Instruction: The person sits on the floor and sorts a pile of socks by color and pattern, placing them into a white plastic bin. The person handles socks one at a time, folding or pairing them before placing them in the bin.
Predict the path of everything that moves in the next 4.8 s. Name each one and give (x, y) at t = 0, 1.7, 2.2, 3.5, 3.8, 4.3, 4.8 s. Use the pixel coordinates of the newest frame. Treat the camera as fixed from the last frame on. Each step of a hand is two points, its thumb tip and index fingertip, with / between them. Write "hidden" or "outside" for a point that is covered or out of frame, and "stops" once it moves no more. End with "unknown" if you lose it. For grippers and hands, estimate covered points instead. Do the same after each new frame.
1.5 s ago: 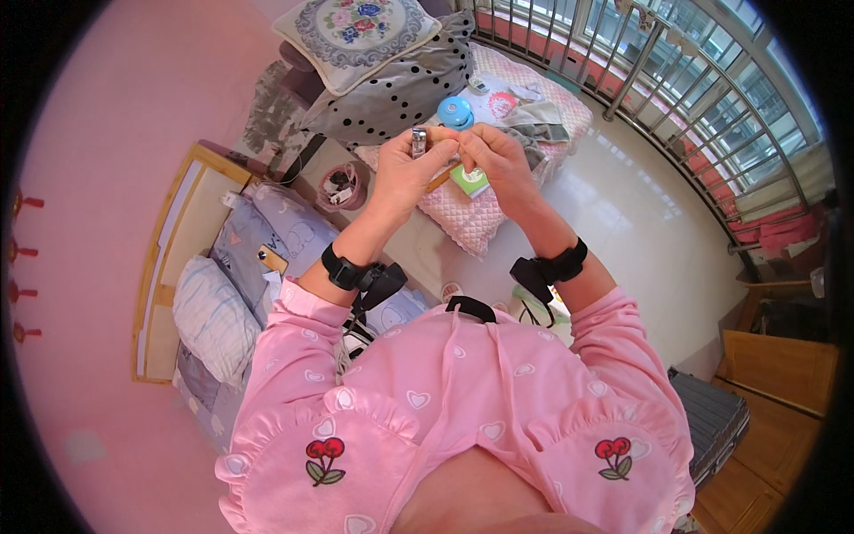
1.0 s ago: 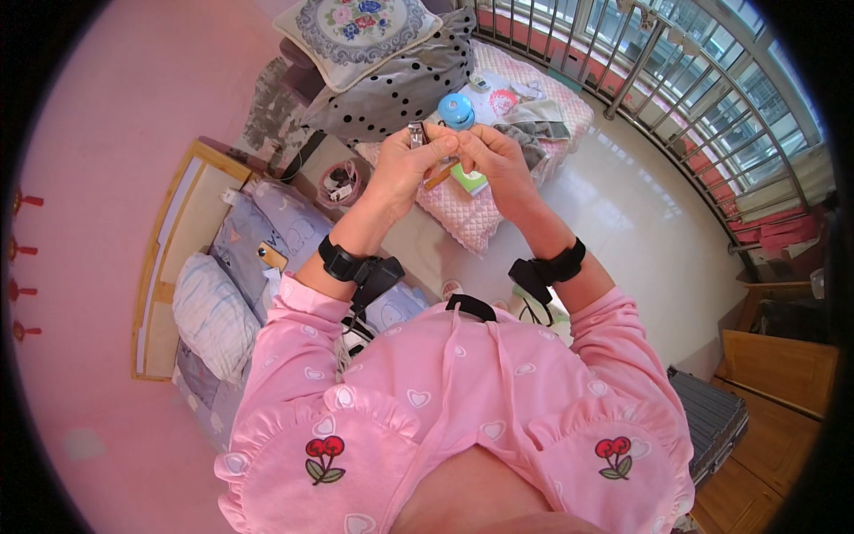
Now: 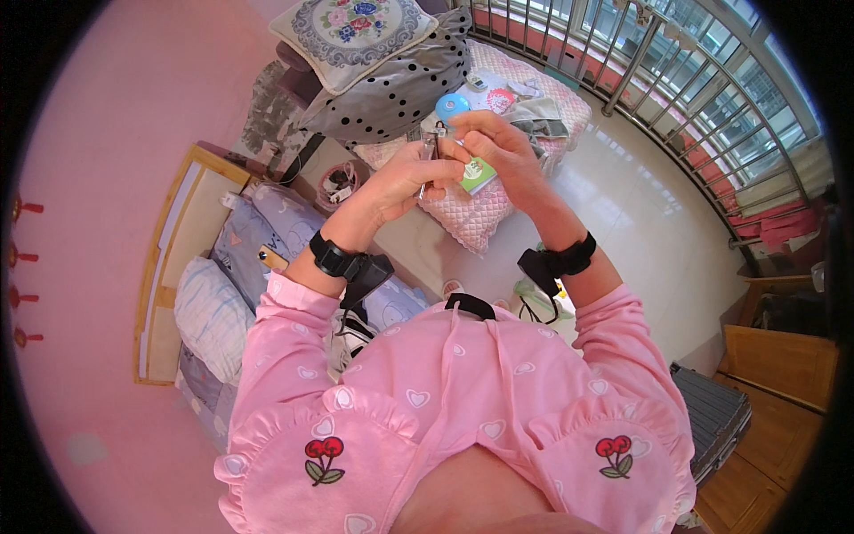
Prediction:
silver nail clippers: (427, 154) (447, 151) (443, 151) (436, 145) (440, 148) (444, 154) (446, 157)
left hand: (460, 166)/(461, 163) (428, 142)/(442, 180) (425, 143)/(437, 176) (417, 138)/(431, 164) (424, 138)/(437, 166) (432, 145)/(440, 174) (433, 146)/(442, 177)
right hand: (469, 135)/(457, 132) (478, 135)/(472, 118) (475, 136)/(470, 121) (487, 123)/(479, 142) (485, 124)/(480, 150) (473, 132)/(473, 146) (475, 137)/(477, 146)

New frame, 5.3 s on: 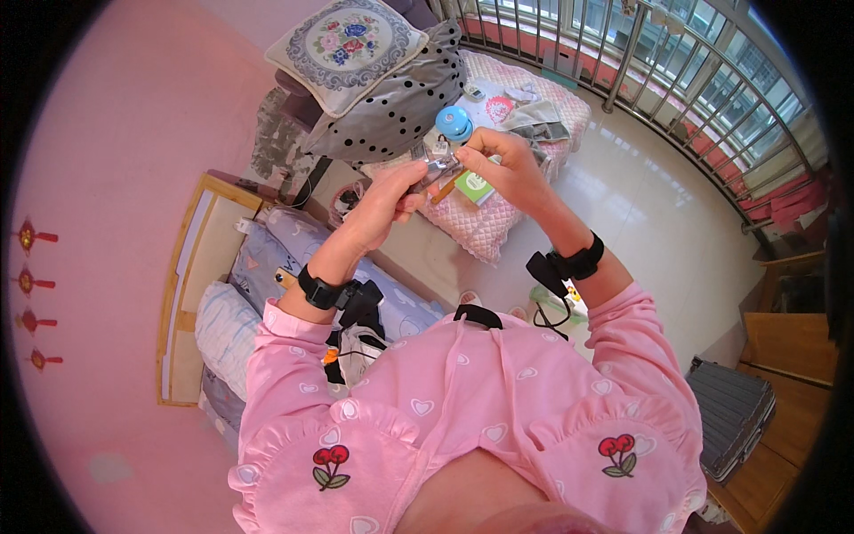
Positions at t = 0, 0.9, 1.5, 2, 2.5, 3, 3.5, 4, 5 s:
silver nail clippers: (435, 170) (442, 164) (414, 163) (420, 167) (417, 167) (407, 173) (442, 216) (495, 205) (428, 194)
left hand: (419, 162)/(431, 194) (432, 167)/(436, 187) (424, 148)/(441, 153) (449, 156)/(451, 160) (444, 157)/(448, 161) (428, 162)/(436, 157) (446, 189)/(458, 188) (492, 206)/(507, 191) (429, 196)/(432, 194)
right hand: (462, 153)/(469, 163) (464, 154)/(472, 169) (462, 147)/(460, 167) (458, 149)/(453, 167) (458, 149)/(452, 168) (488, 148)/(484, 161) (546, 170)/(539, 182) (506, 219)/(503, 226) (512, 223)/(513, 240)

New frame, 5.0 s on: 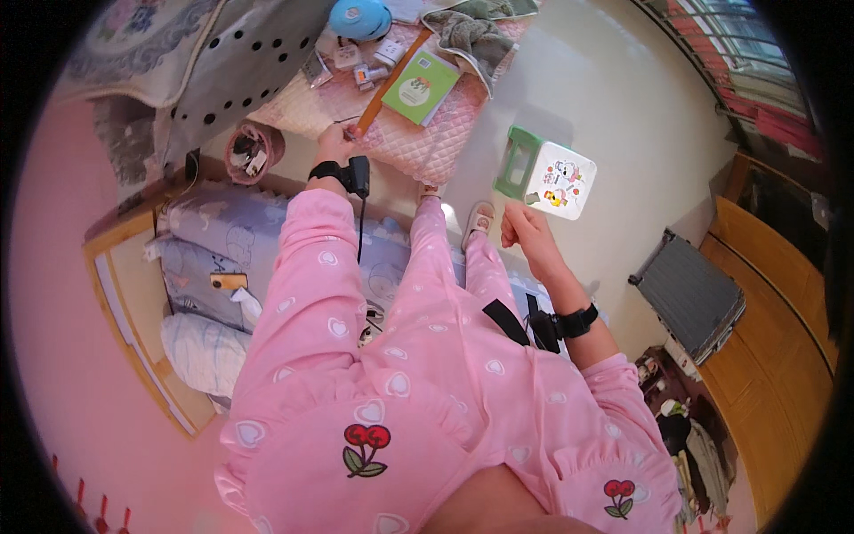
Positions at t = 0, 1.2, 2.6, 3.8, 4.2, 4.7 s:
left hand: (349, 125)/(352, 121) (587, 216)/(584, 210) (668, 395)/(663, 390) (567, 471)/(564, 469) (560, 474)/(558, 471) (557, 474)/(555, 471)
right hand: (509, 204)/(513, 230) (630, 331)/(619, 335) (639, 439)/(642, 434) (545, 494)/(550, 492) (535, 497)/(538, 496) (532, 498)/(535, 496)

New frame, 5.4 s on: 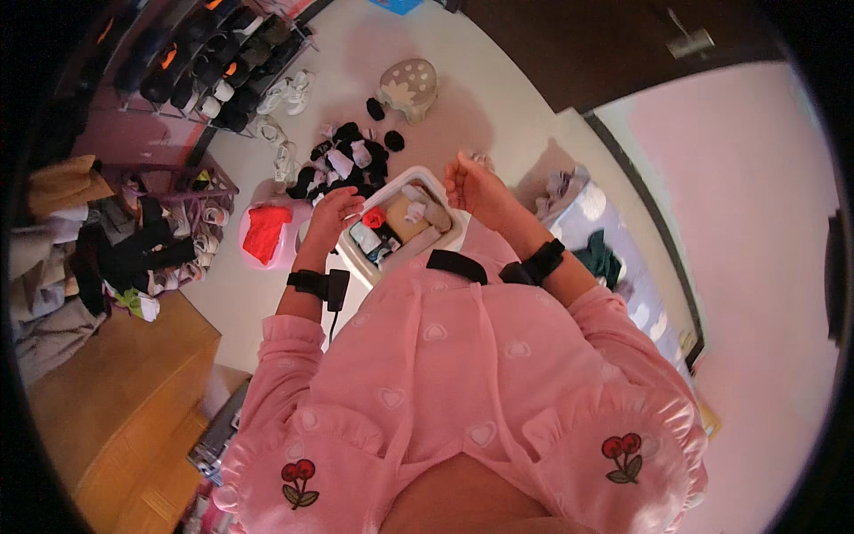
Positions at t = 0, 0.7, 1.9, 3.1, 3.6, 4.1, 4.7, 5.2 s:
rolled black sock: (375, 108) (375, 108) (375, 108) (375, 108) (375, 108) (385, 116) (376, 126) (372, 124)
left hand: (346, 193)/(354, 190) (396, 130)/(401, 136) (405, 105)/(408, 108) (448, 30)/(451, 26) (365, 134)/(367, 131) (326, 181)/(324, 179) (320, 189)/(318, 189) (319, 185)/(318, 186)
right hand: (463, 155)/(452, 178) (527, 50)/(525, 60) (389, 23)/(389, 22) (379, 31)/(382, 24) (363, 91)/(366, 91) (386, 106)/(390, 109) (375, 122)/(369, 127) (372, 120)/(372, 126)

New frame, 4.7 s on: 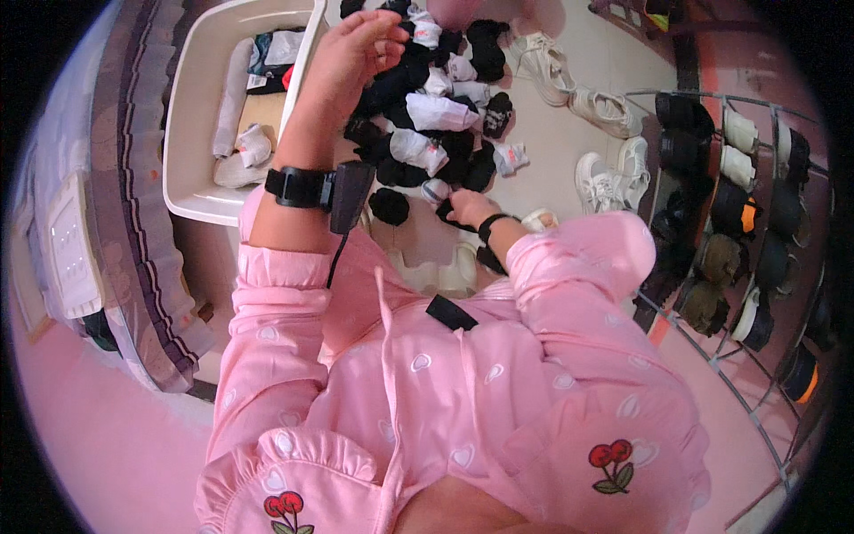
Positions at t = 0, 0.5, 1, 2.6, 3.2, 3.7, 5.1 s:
rolled black sock: (446, 210) (451, 210) hidden (468, 190) stops
white socks with pink and grey print: (418, 151) (418, 151) (418, 151) (409, 141) (414, 146) (417, 154) (384, 122)
left hand: (385, 18)/(398, 20) (395, 23)/(405, 26) (364, 81)/(367, 62) (396, 141)/(396, 133) (402, 154)/(401, 122) (399, 158)/(419, 137) (312, 115)/(358, 101)
right hand: (450, 215)/(456, 200) (455, 217)/(451, 206) (361, 62)/(355, 51) (418, 138)/(417, 130) (412, 115)/(399, 120) (417, 112)/(405, 119) (455, 100)/(472, 82)

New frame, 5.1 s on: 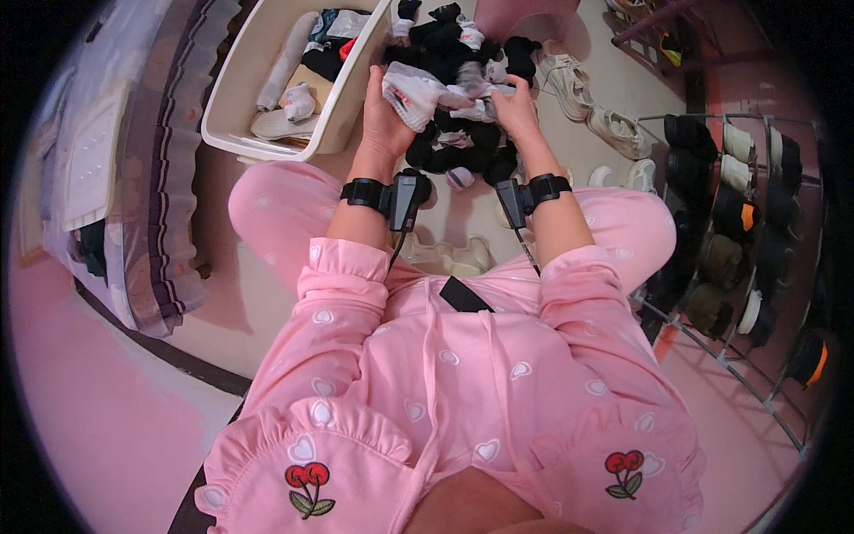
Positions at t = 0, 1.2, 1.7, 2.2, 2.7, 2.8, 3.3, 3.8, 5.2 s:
white socks with pink and grey print: (430, 93) (445, 103) (443, 102) (447, 106) (419, 94) (378, 80) (290, 67) stops
plain white socks: (465, 95) (465, 95) (465, 95) (465, 95) (465, 95) (465, 95) (465, 101) (437, 112) (390, 121)
left hand: (373, 67)/(415, 65) (429, 99)/(437, 98) (428, 90)/(444, 86) (427, 82)/(449, 80) (396, 77)/(419, 74) (352, 68)/(375, 61) (342, 79)/(356, 75) (428, 103)/(423, 105) (377, 127)/(377, 123)
right hand: (492, 90)/(508, 80) (458, 74)/(441, 78) (463, 73)/(448, 78) (465, 72)/(457, 81) (466, 66)/(447, 79) (474, 63)/(453, 77) (473, 117)/(476, 115) (456, 97)/(448, 106) (448, 114)/(439, 105)

